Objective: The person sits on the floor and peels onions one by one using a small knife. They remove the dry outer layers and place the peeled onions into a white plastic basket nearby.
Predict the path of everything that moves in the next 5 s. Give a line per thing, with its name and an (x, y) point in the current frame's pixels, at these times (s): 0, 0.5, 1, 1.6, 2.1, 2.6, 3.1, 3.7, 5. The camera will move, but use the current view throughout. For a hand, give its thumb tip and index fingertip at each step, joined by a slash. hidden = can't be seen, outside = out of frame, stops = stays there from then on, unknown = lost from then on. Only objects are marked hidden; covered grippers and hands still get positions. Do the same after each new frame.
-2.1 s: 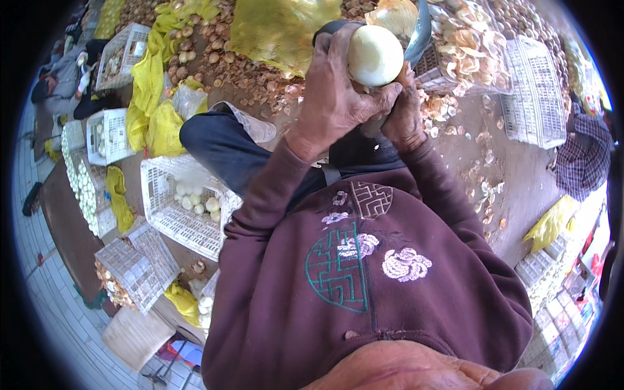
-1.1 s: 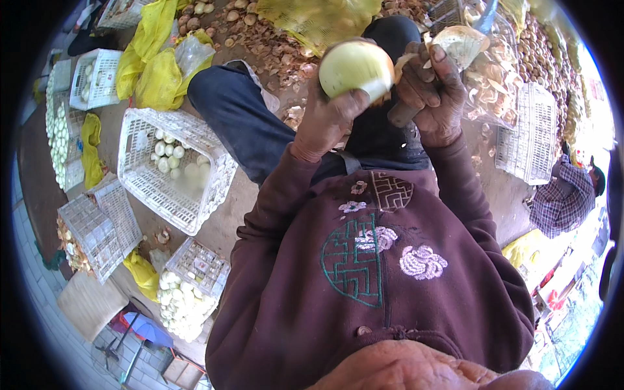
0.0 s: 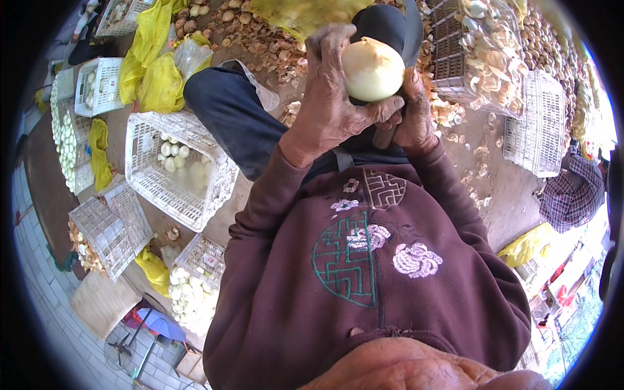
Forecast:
curved dark-bladed knife: (412, 44) (399, 69) (381, 76) (362, 68) (382, 31) (393, 38) (389, 40) (384, 53) (436, 45)
pale greenish onion: (372, 70) (329, 58) (313, 55) (315, 56) (314, 78) (325, 84) (322, 91) (327, 101) (334, 103)
left hand: (394, 103)/(363, 34) (361, 93)/(323, 31) (338, 71)/(313, 36) (321, 58)/(324, 48) (332, 85)/(312, 64) (343, 90)/(327, 70) (343, 100)/(335, 91) (350, 107)/(325, 92) (354, 118)/(330, 77)
right hand: (413, 71)/(375, 75) (391, 106)/(394, 85) (383, 109)/(385, 106) (346, 104)/(346, 103) (361, 71)/(356, 56) (355, 70)/(349, 53) (348, 73)/(347, 72) (350, 84)/(350, 83) (389, 84)/(381, 76)

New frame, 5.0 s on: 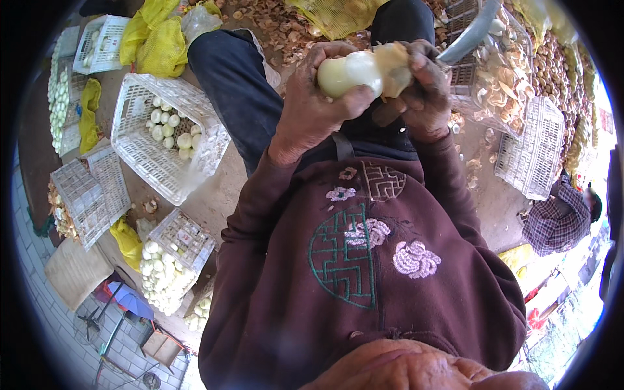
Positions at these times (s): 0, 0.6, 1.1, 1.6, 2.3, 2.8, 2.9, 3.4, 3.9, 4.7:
curved dark-bladed knife: (466, 41) (515, 58) (546, 99) (527, 132) (541, 84) (536, 68) (564, 88) outside outside outside
pale greenish onion: (351, 76) (388, 76) (453, 80) (446, 72) (168, 137) hidden hidden hidden hidden hidden
large strip of onion peel: (393, 68) (465, 102) (512, 118) (486, 164) hidden hidden hidden hidden hidden hidden
left hand: (371, 94)/(350, 51) (381, 96)/(389, 62) (433, 53)/(462, 75) (432, 47)/(459, 65) (144, 145)/(159, 123) (220, 37)/(215, 24) outside (307, 46)/(301, 44) (327, 43)/(316, 35) (327, 49)/(308, 34)
right hand: (413, 67)/(405, 60) (455, 104)/(476, 67) (490, 121)/(507, 111) (485, 146)/(494, 135) (526, 83)/(524, 84) (521, 77)/(523, 90) (553, 97)/(545, 88) outside outside outside

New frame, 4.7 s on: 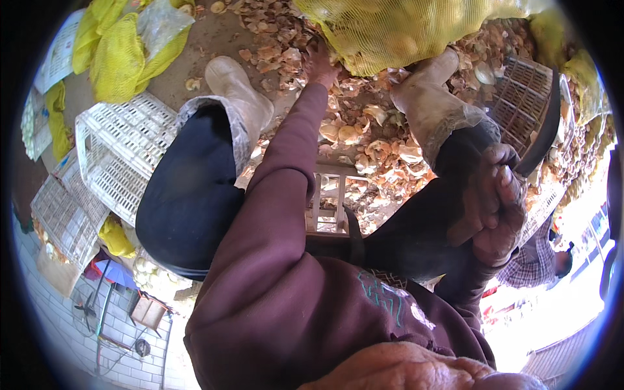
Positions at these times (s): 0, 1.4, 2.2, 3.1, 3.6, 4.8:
curved dark-bladed knife: (541, 141) (474, 287) (410, 291) (401, 269) (401, 275) (547, 268)
pale yellow onion: hidden (373, 314) (349, 319) (335, 324) (355, 325) (422, 341)
left hand: (343, 67)/(321, 39) (386, 317)/(381, 309) (368, 324)/(350, 312) (360, 335)/(349, 310) (361, 336)/(359, 310) (411, 367)/(455, 314)
right hand: (513, 168)/(486, 152) (420, 302)/(425, 271) (406, 301)/(403, 297) (412, 277)/(407, 278) (373, 284)/(368, 280) (535, 257)/(532, 247)

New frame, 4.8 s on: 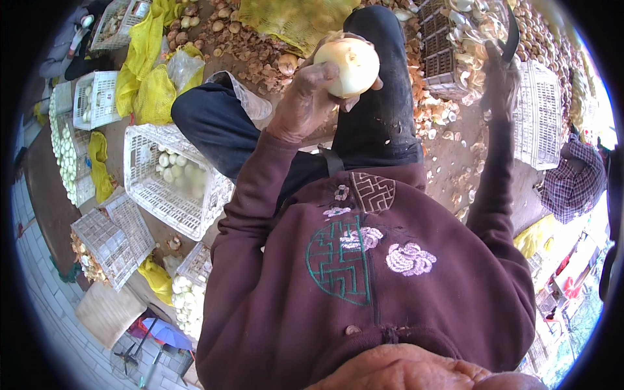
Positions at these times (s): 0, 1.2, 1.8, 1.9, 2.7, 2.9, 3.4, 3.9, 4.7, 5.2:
curved dark-bladed knife: (511, 44) (363, 79) (455, 91) (462, 99) (410, 55) (382, 67) (361, 69) (329, 80) (373, 49) (370, 60)
pale yellow onion: (347, 66) (340, 88) (439, 95) (449, 100) (355, 64) (313, 66) (305, 76) (291, 75) (301, 85) (314, 93)
left hand: (330, 63)/(363, 42) (337, 83)/(358, 77) (442, 109)/(444, 92) (456, 119)/(457, 97) (378, 88)/(351, 43) (324, 85)/(317, 62) (329, 95)/(294, 56) (309, 87)/(297, 71) (323, 95)/(306, 80) (335, 108)/(320, 88)
right hand: (484, 41)/(485, 48) (378, 98)/(367, 80) (452, 107)/(452, 99) (462, 108)/(461, 103) (395, 75)/(370, 76) (368, 96)/(368, 70) (362, 97)/(351, 73) (350, 95)/(328, 67) (345, 82)/(337, 67) (344, 82)/(341, 73)

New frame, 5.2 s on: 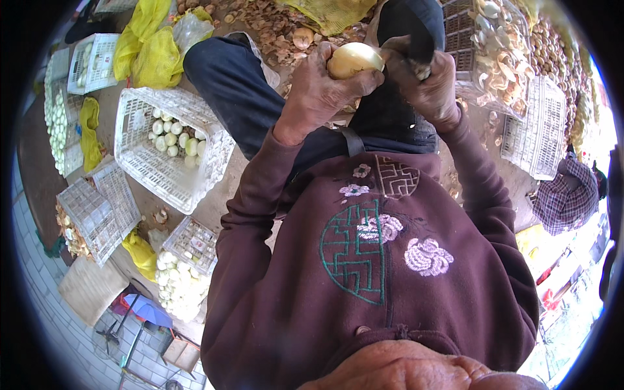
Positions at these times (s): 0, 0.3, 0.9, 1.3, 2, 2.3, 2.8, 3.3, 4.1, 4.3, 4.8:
curved dark-bladed knife: (421, 41) (441, 37) (445, 33) (440, 29) (419, 38) (431, 38) (447, 37) (357, 60) (446, 42) (454, 42) (416, 39)
pale yellow onion: (355, 61) (357, 61) (348, 58) (341, 63) (352, 68) (355, 74) (344, 58) (332, 60) (347, 61) (337, 68) (359, 67)
left hand: (378, 80)/(360, 58) (373, 85)/(358, 46) (367, 79)/(352, 38) (375, 81)/(344, 45) (359, 85)/(356, 48) (335, 62)/(366, 52) (331, 55)/(336, 36) (345, 65)/(314, 52) (354, 79)/(343, 36) (340, 65)/(344, 40) (384, 84)/(354, 40)
right hand: (390, 57)/(388, 47) (413, 50)/(402, 56) (385, 57)/(376, 44) (404, 55)/(401, 44) (393, 49)/(389, 59) (421, 59)/(407, 51) (414, 56)/(411, 52) (371, 82)/(364, 57) (380, 67)/(377, 56) (402, 76)/(396, 64) (403, 58)/(383, 53)

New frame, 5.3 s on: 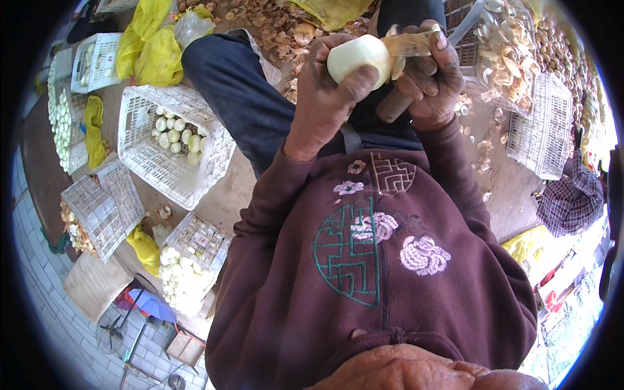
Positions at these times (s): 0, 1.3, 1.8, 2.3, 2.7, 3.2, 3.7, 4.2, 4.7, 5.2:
curved dark-bladed knife: (463, 27) (524, 54) (558, 82) outside outside outside (452, 25) (403, 46) (406, 40) (456, 41)
pale yellow onion: (358, 62) (354, 77) (168, 146) hidden hidden hidden hidden hidden hidden hidden
orange-brown onion: (303, 33) (303, 33) (303, 33) (303, 33) (309, 34) outside (366, 12) (364, 24) (381, 26) (467, 59)
left hand: (366, 69)/(355, 39) (362, 97)/(358, 48) (157, 143)/(157, 146) (291, 17)/(279, 18) (319, 41)/(299, 32) outside (368, 34)/(356, 1) (387, 51)/(356, 6) (408, 57)/(371, 5) (466, 95)/(455, 14)
right hand: (438, 42)/(423, 39) (534, 59)/(523, 63) (549, 72)/(541, 67) outside outside outside (421, 52)/(419, 35) (417, 69)/(415, 46) (423, 67)/(417, 34) (465, 66)/(475, 39)

